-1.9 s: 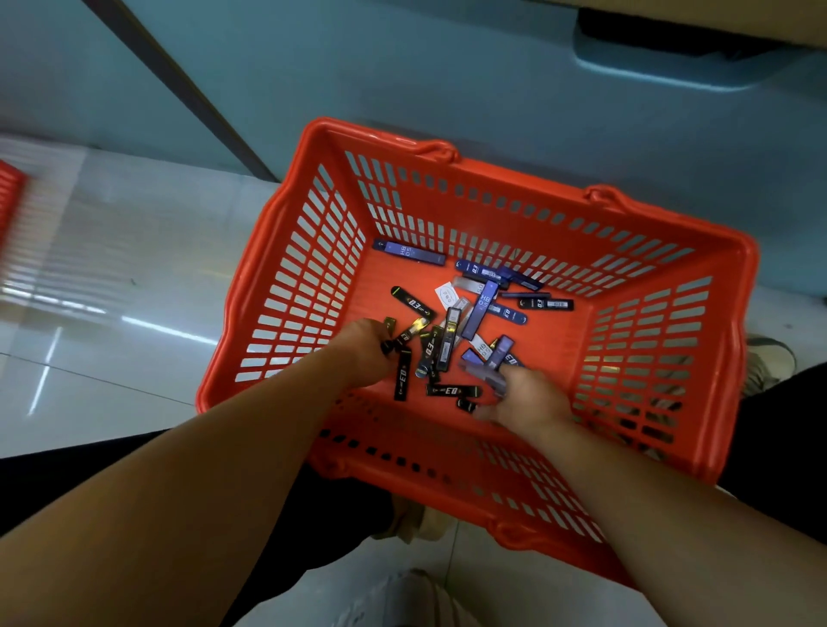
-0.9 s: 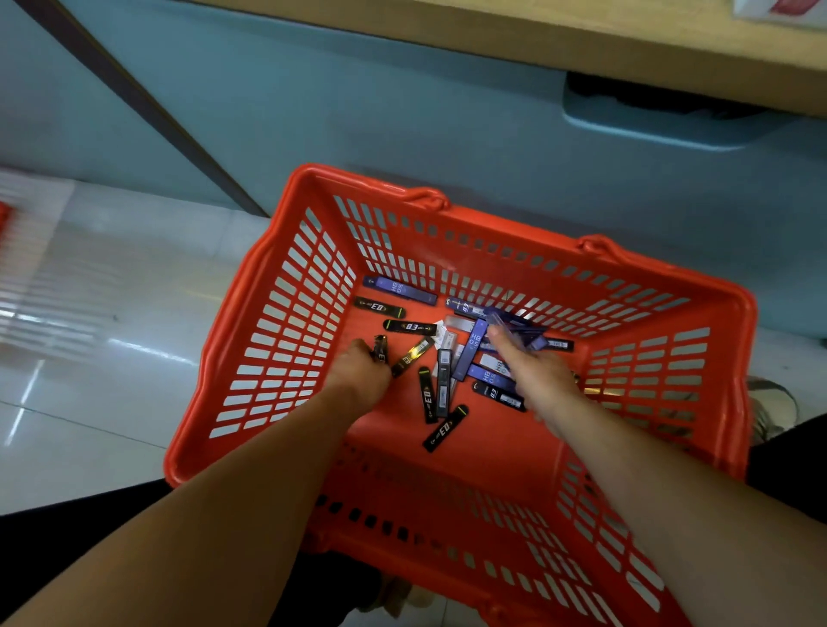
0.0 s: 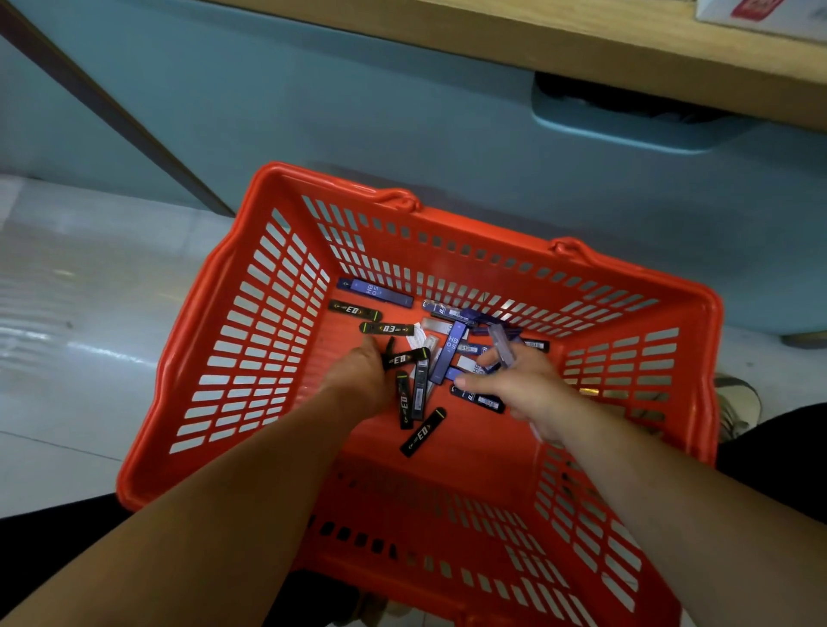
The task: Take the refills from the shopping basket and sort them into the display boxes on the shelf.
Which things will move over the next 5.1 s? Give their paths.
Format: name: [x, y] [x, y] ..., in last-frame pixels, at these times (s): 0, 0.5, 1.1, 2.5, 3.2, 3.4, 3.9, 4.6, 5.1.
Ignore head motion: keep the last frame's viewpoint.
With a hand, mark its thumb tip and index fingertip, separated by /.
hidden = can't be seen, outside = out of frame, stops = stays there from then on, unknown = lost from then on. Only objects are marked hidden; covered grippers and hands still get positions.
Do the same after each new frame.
bunch of mostly black refill cases: [398, 358] [419, 356] [413, 352] [408, 287] outside hidden hidden outside outside
bunch of blue and clear refill cases: [501, 346] [500, 345] [514, 341] [542, 275] hidden hidden hidden hidden outside
left hand: [394, 374]/[381, 357] [399, 386]/[412, 374] [426, 385]/[404, 372] [428, 341]/[416, 331] outside/[817, 20] unknown
right hand: [456, 382]/[478, 368] [468, 383]/[492, 345] [494, 359]/[501, 364] [465, 217]/[490, 252] unknown

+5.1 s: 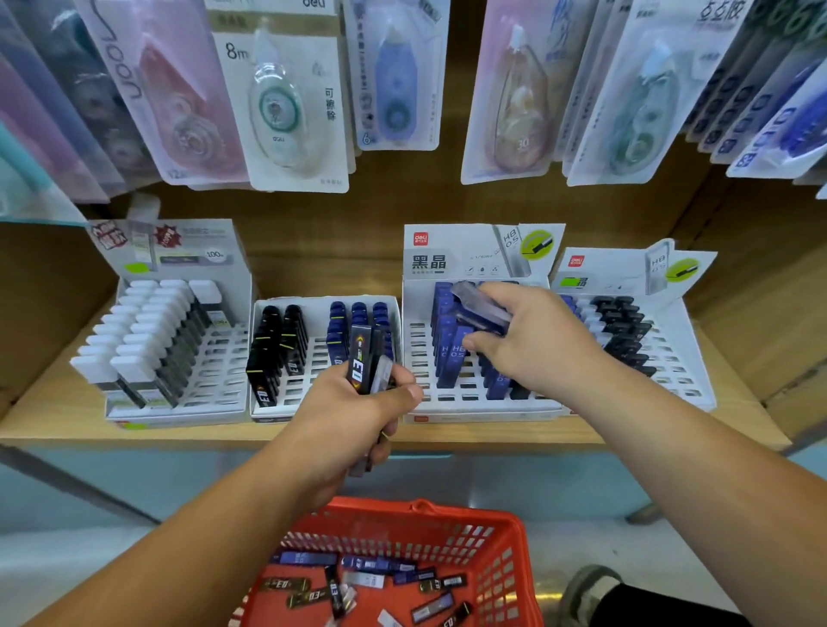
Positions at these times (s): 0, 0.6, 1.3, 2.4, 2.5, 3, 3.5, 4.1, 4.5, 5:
bunch of mostly black refill cases: [367, 362] [370, 341] [388, 286] [337, 301] [336, 301] [318, 300] [288, 303] [287, 307] [275, 301] [298, 297]
bunch of blue and clear refill cases: [481, 309] [494, 286] [478, 355] hidden hidden hidden hidden hidden hidden hidden
clear HB refill case: hidden hidden hidden [454, 300] [460, 296] [465, 290] [448, 287] [422, 302] [418, 304] [413, 307]
clear HB refill case: hidden hidden hidden [429, 348] [430, 334] [415, 342] [383, 337] [369, 335] [369, 316] [393, 295]
clear HB refill case: hidden hidden [572, 427] [567, 391] [567, 390] hidden hidden hidden hidden [519, 336]
dark blue 0.3 refill case: hidden [483, 289] [461, 361] [532, 271] [539, 269] [531, 278] [501, 246] [440, 268] [429, 284] [455, 245]
left hand: [418, 387]/[411, 389] [417, 353]/[409, 363] [443, 308]/[442, 312] [389, 314]/[393, 315] [387, 319]/[391, 314] [373, 340]/[377, 310] [347, 336]/[343, 310] [338, 329]/[334, 310] [336, 322]/[327, 302] [364, 307]/[348, 290]
right hand: [465, 336]/[475, 329] [453, 309]/[455, 311] [456, 389]/[443, 392] [503, 281]/[497, 289] [509, 283]/[504, 288] [499, 302]/[501, 293] [474, 265]/[470, 252] [434, 284]/[430, 280] [428, 290]/[428, 293] [426, 279]/[431, 276]

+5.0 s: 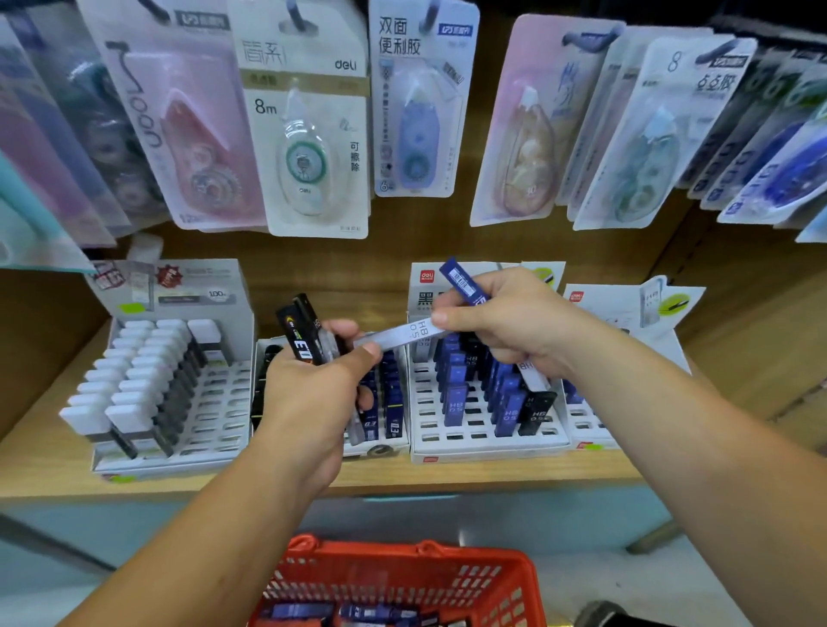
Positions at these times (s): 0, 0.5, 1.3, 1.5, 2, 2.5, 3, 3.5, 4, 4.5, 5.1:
bunch of mostly black refill cases: [308, 339] [316, 331] [341, 354] [333, 354] [325, 335] [295, 334] [323, 336] [331, 339] [339, 338] [311, 353] [297, 359]
clear HB refill case: [403, 335] [437, 306] [426, 345] [428, 352] hidden hidden hidden hidden hidden hidden hidden
clear HB refill case: [531, 375] hidden hidden hidden hidden [487, 390] [442, 335] [427, 352] [421, 329] [429, 347] [423, 357]
dark blue 0.3 refill case: [464, 284] [495, 256] [445, 306] [443, 312] [426, 330] [401, 345] [412, 359] [412, 375] [424, 383] [382, 353] [380, 347]
black HB 0.5 refill case: hidden hidden [338, 328] [331, 329] [329, 304] [289, 308] [321, 307] [335, 300] [348, 307] [310, 318] [295, 326]
left hand: [374, 347]/[358, 331] [368, 336]/[358, 327] [405, 369]/[399, 372] [398, 359]/[392, 377] [387, 329]/[387, 327] [355, 336]/[358, 346] [371, 348]/[380, 343] [370, 346]/[380, 350] [381, 349]/[391, 349] [355, 373]/[361, 362] [356, 377]/[363, 368]
right hand: [436, 318]/[441, 315] [461, 284]/[465, 275] [434, 325]/[429, 319] [436, 330]/[429, 324] [405, 359]/[411, 358] [463, 352]/[424, 326] [458, 329]/[444, 305] [450, 351]/[430, 321] [430, 346]/[394, 302] [436, 331]/[433, 321] [419, 342]/[416, 349]

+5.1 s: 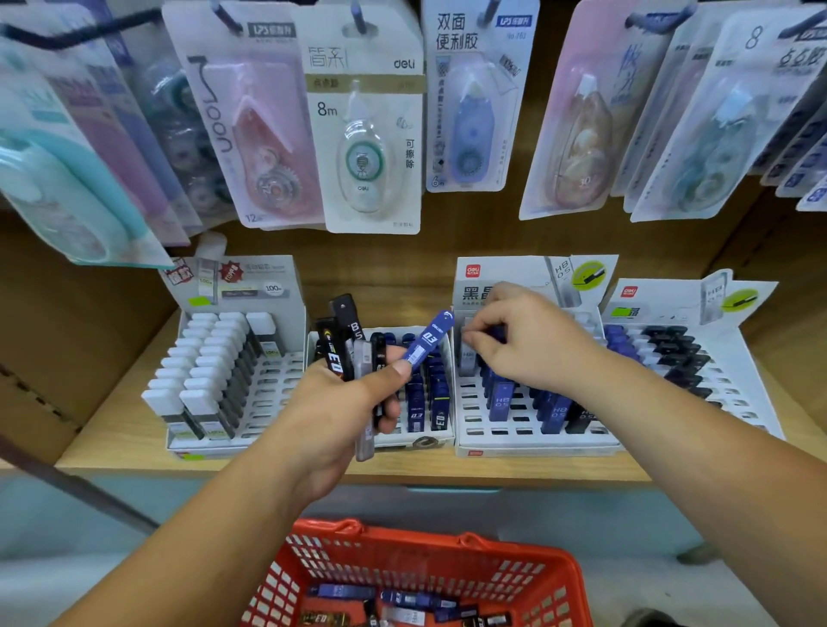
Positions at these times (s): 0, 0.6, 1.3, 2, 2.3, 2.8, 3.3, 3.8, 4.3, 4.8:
bunch of mostly black refill cases: [349, 350] [274, 360] [293, 401] [301, 408] [298, 410] [268, 400] [239, 415] [232, 416] [345, 388] [444, 387]
dark blue 0.3 refill case: [428, 340] [397, 345] [385, 390] [390, 392] [387, 399] hidden hidden hidden hidden hidden
black 0.3 refill case: hidden hidden hidden [329, 418] [329, 416] [314, 395] [343, 394] [335, 398] hidden hidden
black HB 0.5 refill case: [348, 319] [274, 333] [295, 371] [304, 378] [304, 378] [277, 369] [293, 402] [292, 397] [450, 350] [571, 341]
clear HB refill case: hidden hidden [305, 412] [308, 419] [303, 423] [285, 409] [251, 424] [244, 426] [359, 396] [459, 404]
left hand: [405, 369]/[411, 361] [331, 363]/[340, 379] [343, 424]/[339, 445] [350, 436]/[342, 451] [346, 439]/[338, 439] [320, 412]/[318, 427] [286, 425]/[286, 446] [283, 425]/[287, 438] [392, 389]/[385, 409] [476, 406]/[470, 413]
right hand: [464, 336]/[462, 343] [410, 335]/[412, 318] [388, 373]/[374, 367] [397, 365]/[388, 358] [383, 380]/[376, 382] [321, 389]/[322, 370] [348, 377]/[345, 372] [335, 387]/[330, 391] [456, 335]/[465, 313] [579, 324]/[584, 314]

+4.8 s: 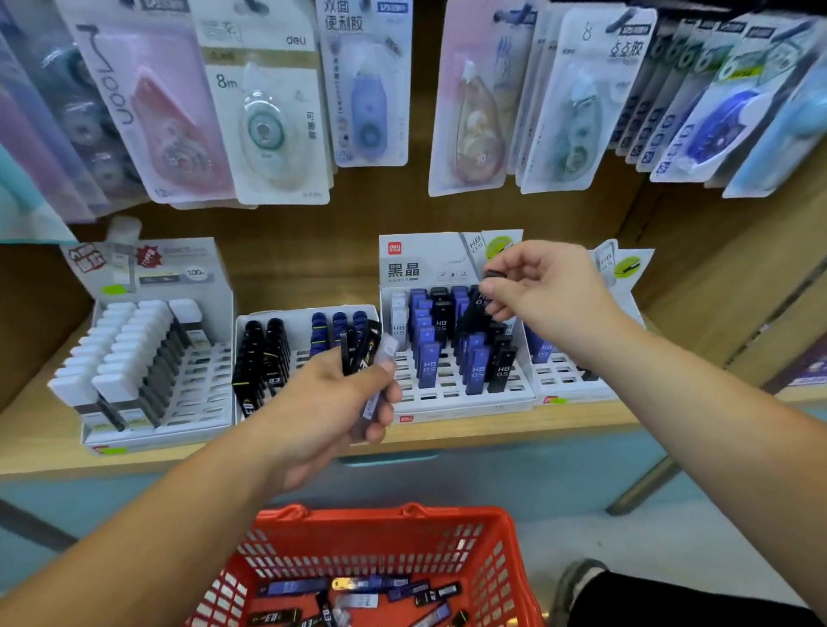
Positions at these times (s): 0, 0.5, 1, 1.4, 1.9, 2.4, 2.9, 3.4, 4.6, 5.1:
bunch of mostly black refill cases: [366, 352] [369, 364] [355, 360] [328, 342] [331, 337] [290, 352] [257, 353] [201, 340] [167, 392] [152, 373]
black HB 0.5 refill case: [479, 303] [446, 326] [447, 334] hidden hidden hidden hidden hidden hidden hidden
clear HB refill case: [380, 366] [403, 356] [399, 346] [381, 347] [399, 329] [399, 333] [395, 337] hidden hidden hidden
black 0.3 refill case: hidden hidden hidden hidden [339, 331] [326, 342] [324, 347] [269, 365] [266, 379] [264, 399]
black 0.3 refill case: hidden hidden hidden hidden hidden [299, 350] [275, 352] [221, 334] [223, 388] [235, 390]
black 0.3 refill case: hidden hidden hidden hidden hidden [279, 354] [246, 352] [188, 339] [164, 391] [152, 372]
left hand: [395, 366]/[392, 374] [399, 381]/[407, 388] [392, 367]/[396, 382] [365, 337]/[385, 352] [350, 337]/[357, 361] [328, 353]/[328, 360] [298, 362]/[299, 360] [251, 339]/[259, 373] [192, 403]/[202, 401] [179, 372]/[191, 385]
right hand: [485, 288]/[488, 276] [441, 315]/[441, 306] [446, 320]/[442, 307] [419, 324]/[403, 306] [420, 298]/[420, 285] [397, 319]/[389, 313] [391, 319]/[385, 315] [281, 373]/[269, 356] [274, 363]/[260, 361] [266, 379]/[248, 363]

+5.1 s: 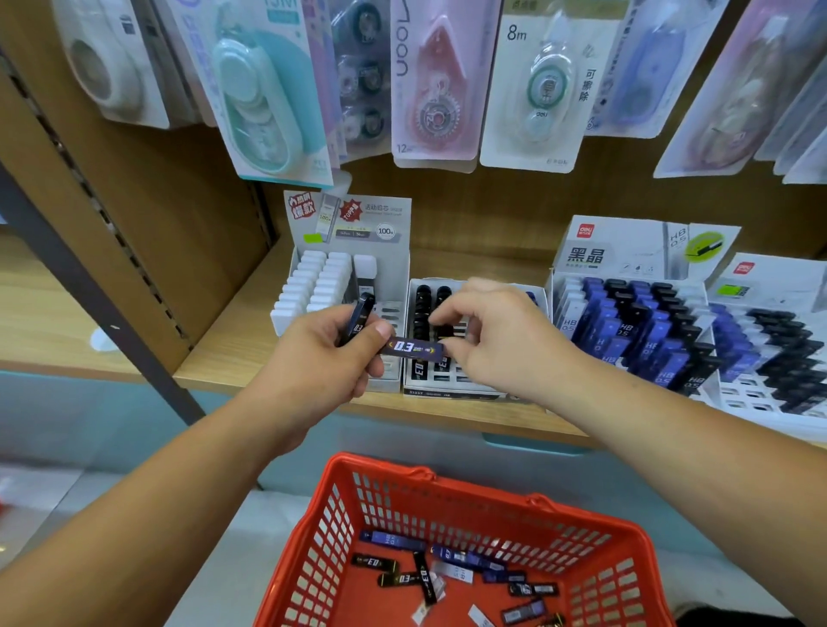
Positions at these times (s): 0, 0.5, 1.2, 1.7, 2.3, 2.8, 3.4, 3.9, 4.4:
black 0.3 refill case: [413, 349] [444, 358] stops
black 0.3 refill case: [358, 318] [379, 298] [385, 350] [399, 346] [459, 288] [467, 303] [459, 305] [464, 308] [464, 312]
left hand: [381, 322]/[386, 336] [394, 291]/[409, 319] [384, 339]/[395, 308] [384, 327]/[378, 315] [449, 274]/[446, 262] [461, 292]/[472, 285] [459, 274]/[475, 276] [472, 294]/[474, 286] [488, 554]/[493, 559]
right hand: [446, 343]/[431, 325] [448, 350]/[427, 301] [450, 342]/[447, 334] [443, 355]/[437, 351] [497, 312]/[501, 302] [510, 318]/[506, 301] [505, 321]/[507, 298] [513, 334]/[516, 309] [508, 599]/[534, 621]

